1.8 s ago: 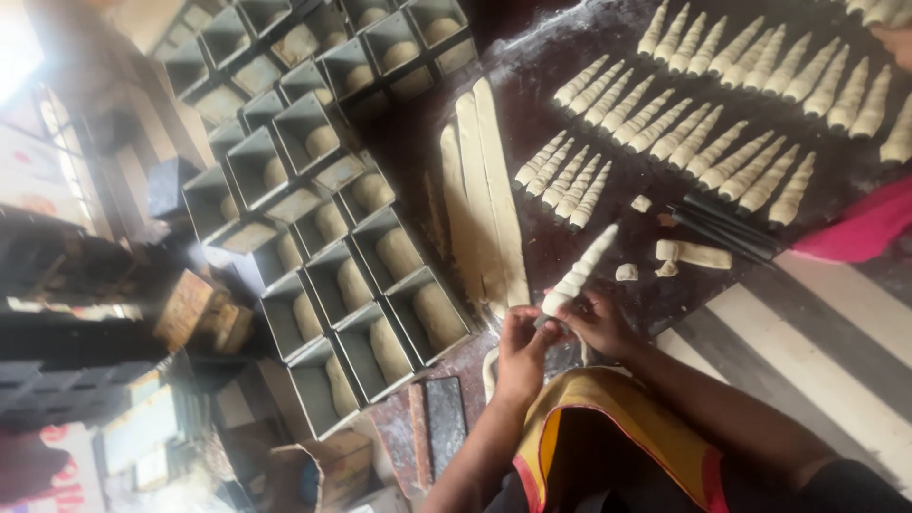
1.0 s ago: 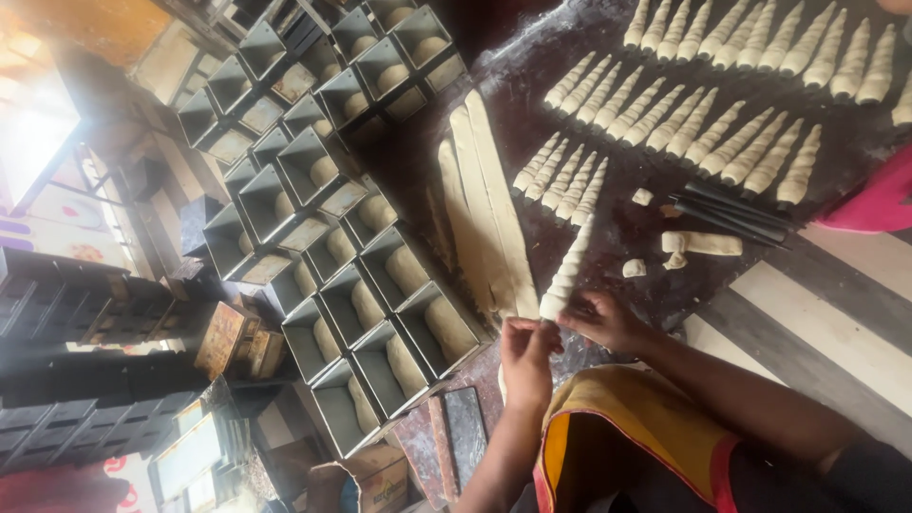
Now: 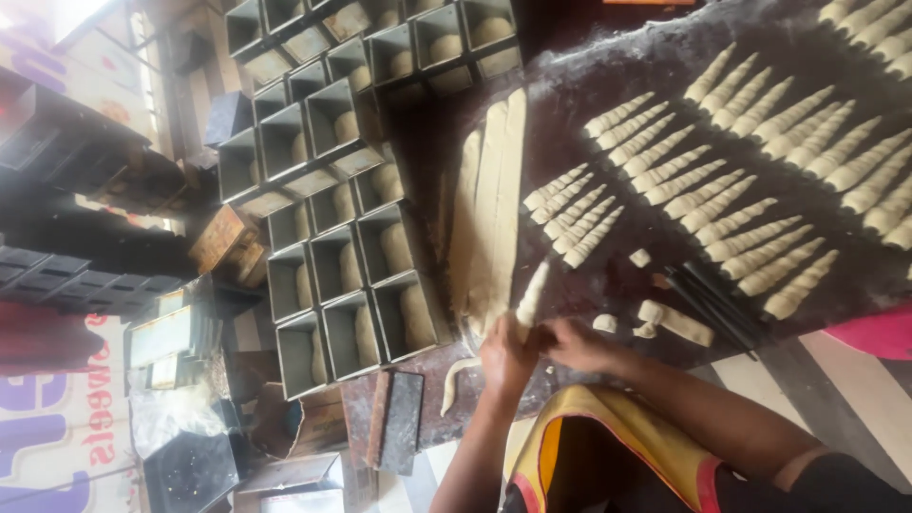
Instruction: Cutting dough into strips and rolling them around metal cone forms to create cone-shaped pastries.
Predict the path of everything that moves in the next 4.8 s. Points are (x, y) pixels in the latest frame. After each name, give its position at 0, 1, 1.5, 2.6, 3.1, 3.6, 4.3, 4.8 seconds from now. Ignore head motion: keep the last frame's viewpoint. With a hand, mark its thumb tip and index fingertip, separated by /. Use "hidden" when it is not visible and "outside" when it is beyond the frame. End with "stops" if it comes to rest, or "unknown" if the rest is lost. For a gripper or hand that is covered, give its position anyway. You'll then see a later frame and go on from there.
dough-wrapped pastry cone: (532, 299) (635, 257) (616, 238) (604, 246) stops
metal cone form: hidden hidden hidden hidden hidden (481, 304) (474, 313) (484, 338)
long dough strip: (509, 200) (509, 200) (509, 200) (534, 213) (540, 256) (511, 321) (523, 338) (523, 343)
left hand: (540, 328)/(526, 327) (630, 282)/(615, 262) (609, 267)/(598, 254) unknown
right hand: (543, 350)/(538, 344) (647, 309)/(637, 290) (686, 288)/(687, 276) (535, 100)/(545, 93) (548, 228)/(530, 231) (506, 314)/(500, 315) (512, 339)/(506, 337) (513, 328)/(509, 317)

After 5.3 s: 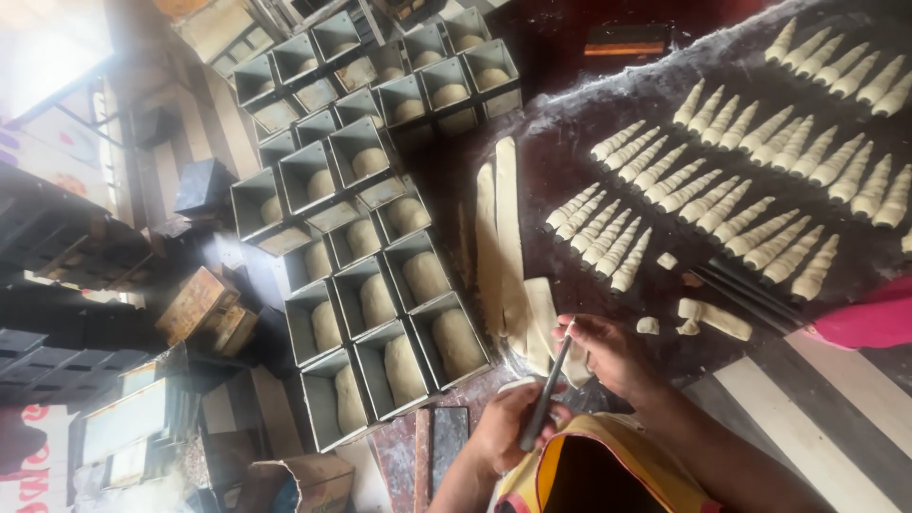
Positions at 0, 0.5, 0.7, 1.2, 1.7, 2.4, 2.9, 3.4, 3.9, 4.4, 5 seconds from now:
metal cone form: (547, 388) (545, 370) (550, 365) (556, 356) (559, 365) (571, 338) (580, 351) (600, 354) (604, 348) stops
long dough strip: (574, 359) (571, 352) (573, 356) (568, 356) (573, 351) (579, 335) (597, 343) (605, 353) (607, 346) stops
left hand: (534, 385)/(549, 380) (535, 390)/(556, 385) (543, 393)/(548, 379) (540, 384)/(552, 378) (535, 377)/(540, 379) (528, 365)/(531, 362) (535, 375)/(545, 371) (538, 373)/(542, 369) (544, 372)/(545, 367) stops
right hand: (576, 329)/(562, 321) (577, 325)/(566, 320) (575, 330)/(560, 326) (572, 333)/(553, 325) (575, 340)/(556, 329) (566, 346)/(551, 338) (582, 370)/(569, 354) (576, 371)/(565, 353) stops

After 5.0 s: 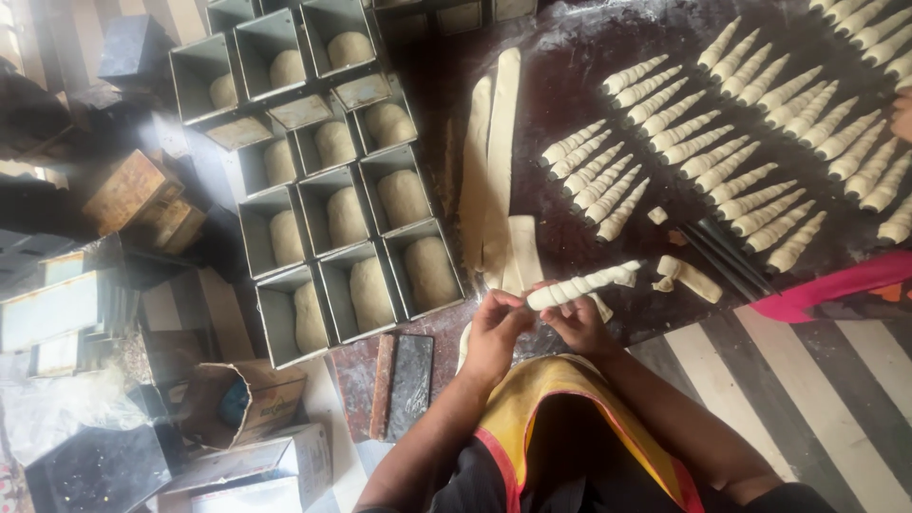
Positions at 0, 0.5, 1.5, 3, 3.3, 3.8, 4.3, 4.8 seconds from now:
metal cone form: (580, 286) (580, 286) (569, 271) (597, 223) (579, 143) (568, 113) stops
metal cone form: hidden hidden hidden hidden hidden hidden (659, 215) (488, 310)
long dough strip: (580, 286) (580, 286) (569, 271) (597, 223) (579, 143) (568, 113) stops
left hand: (521, 308)/(518, 303) (518, 304)/(519, 302) (522, 304)/(517, 301) (604, 243)/(589, 222) (569, 174)/(558, 166) (564, 140)/(550, 121) (651, 233)/(633, 212) (515, 332)/(497, 319)
right hand: (543, 311)/(538, 289) (545, 310)/(535, 289) (539, 309)/(536, 296) (589, 264)/(584, 261) (682, 221)/(680, 207) (688, 232)/(688, 206) (674, 206)/(666, 185) (533, 286)/(536, 273)

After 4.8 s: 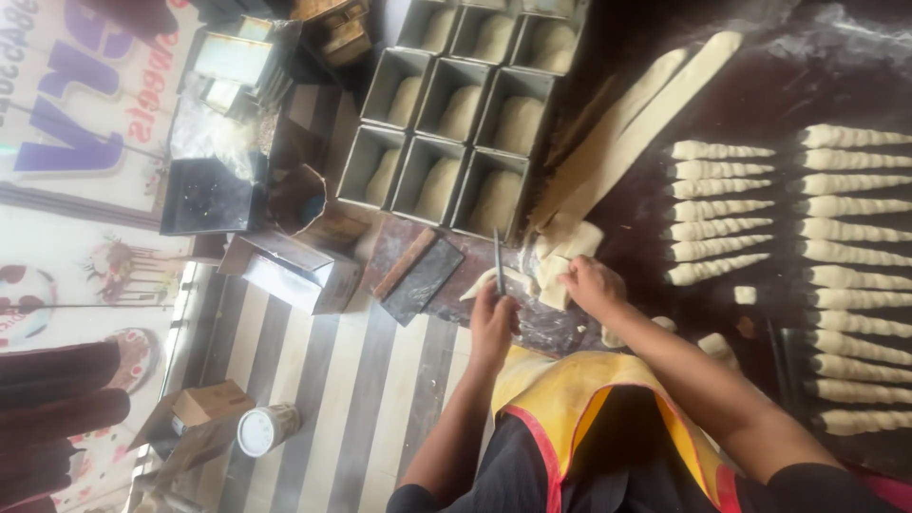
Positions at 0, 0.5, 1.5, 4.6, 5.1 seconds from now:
metal cone form: (499, 268) (491, 269) (505, 271) (578, 281) (576, 292)
dough strip: (564, 261) (567, 266) (553, 254) (596, 282) (588, 292)
left hand: (505, 300)/(501, 280) (467, 293)/(471, 278) (480, 275)/(495, 286) (527, 281)/(530, 274) (510, 278)/(512, 277)
right hand: (556, 281)/(569, 273) (588, 256)/(580, 247) (549, 262)/(547, 254) unknown

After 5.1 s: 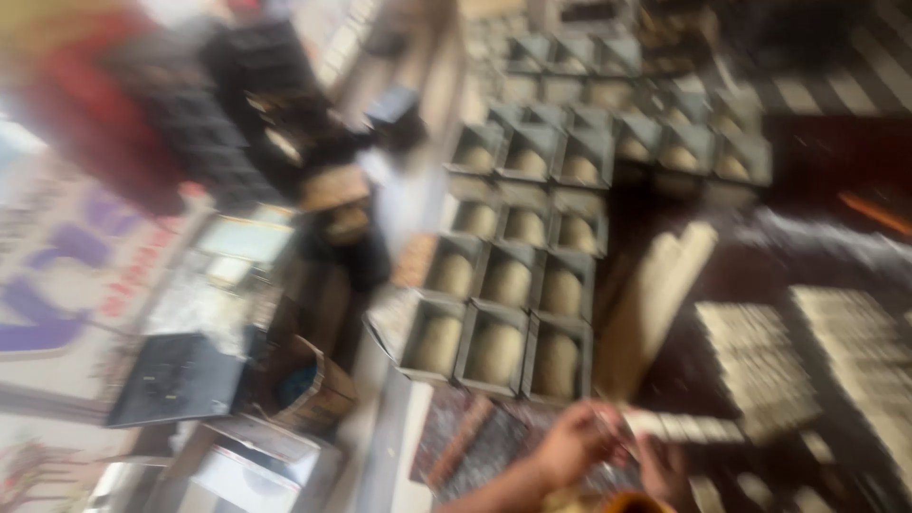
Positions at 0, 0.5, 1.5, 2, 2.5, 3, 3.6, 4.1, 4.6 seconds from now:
metal cone form: (678, 427) (673, 430) (654, 398) (654, 398) (656, 407) (674, 390) (763, 386) (742, 299) (729, 293)
dough strip: (681, 427) (673, 430) (654, 398) (654, 398) (656, 407) (674, 390) (763, 386) (742, 299) (729, 293)
left hand: (613, 421)/(613, 419) (612, 427)/(611, 425) (612, 420)/(609, 418) (609, 423)/(605, 413) (662, 440)/(663, 403) (668, 402)/(665, 387) (768, 405)/(751, 379) (735, 307)/(725, 292) (737, 410)/(738, 392)
right hand: (631, 451)/(638, 423) (638, 436)/(629, 418) (621, 427)/(620, 405) (627, 427)/(624, 409) (638, 454)/(640, 434) (680, 438)/(669, 425) (722, 422)/(711, 416) (857, 465)/(855, 448) (849, 484)/(838, 465)

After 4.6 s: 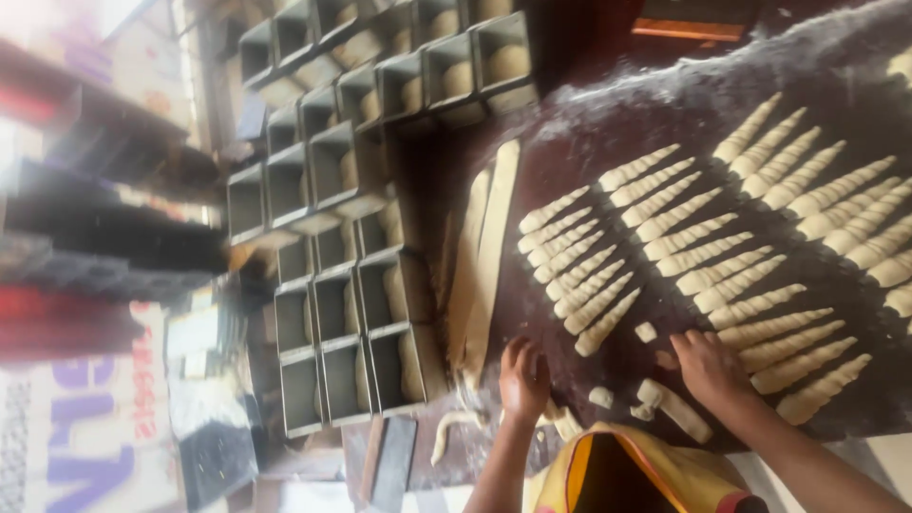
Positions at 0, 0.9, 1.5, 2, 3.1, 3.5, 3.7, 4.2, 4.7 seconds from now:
metal cone form: hidden (423, 407) (453, 407) (441, 396) (412, 426) (420, 425) (414, 387) (453, 422) (445, 415)
short dough strip: (550, 415) (550, 415) (501, 403) (500, 427) (455, 447) (456, 444) (471, 429) (487, 426) (483, 420)
left hand: (537, 351)/(530, 336) (444, 427)/(443, 410) (458, 441)/(463, 439) (460, 440)/(461, 426) (408, 448)/(393, 441) (409, 446)/(401, 441) (411, 432)/(414, 420) (415, 450)/(428, 431) (422, 443)/(430, 423)
right hand: (685, 352)/(677, 335) (500, 409)/(498, 388) (503, 407)/(507, 391) (487, 438)/(507, 404) (442, 446)/(442, 424) (442, 441)/(441, 435) (463, 418)/(457, 412) (491, 406)/(489, 392) (490, 395)/(484, 386)

